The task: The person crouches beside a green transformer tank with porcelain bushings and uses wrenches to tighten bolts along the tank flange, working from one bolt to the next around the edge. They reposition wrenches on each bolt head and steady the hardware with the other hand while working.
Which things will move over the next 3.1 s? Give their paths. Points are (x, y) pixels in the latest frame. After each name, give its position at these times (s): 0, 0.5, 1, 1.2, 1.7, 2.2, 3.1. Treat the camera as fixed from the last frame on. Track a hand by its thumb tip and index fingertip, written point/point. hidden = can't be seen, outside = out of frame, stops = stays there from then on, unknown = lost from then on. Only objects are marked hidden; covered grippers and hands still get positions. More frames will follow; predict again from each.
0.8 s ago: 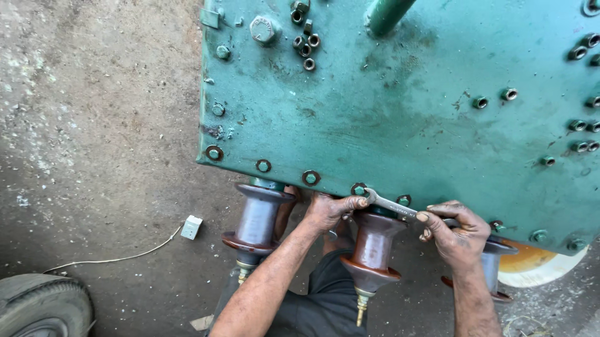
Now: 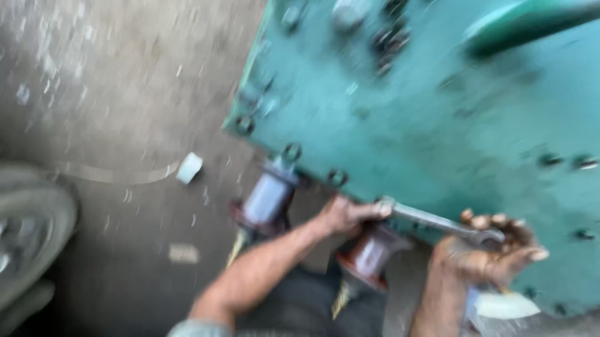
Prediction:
silver open-ended wrench: (439, 223) (459, 221) (391, 183) (393, 206) (397, 246) (424, 244) (431, 196)
green hex bolt: (384, 204) (404, 202) (378, 205) (388, 206) (406, 207) (406, 197) (390, 174)
left hand: (381, 212)/(382, 194) (402, 217)/(397, 181) (410, 225)/(405, 174) (407, 227)/(411, 189) (401, 216)/(400, 202) (396, 208)/(393, 205) (381, 173)/(386, 176)
right hand: (540, 262)/(508, 230) (556, 252)/(521, 243) (368, 138)/(386, 139) (305, 198)/(312, 193) (366, 283)/(364, 279) (422, 265)/(436, 257) (455, 216)/(467, 189)

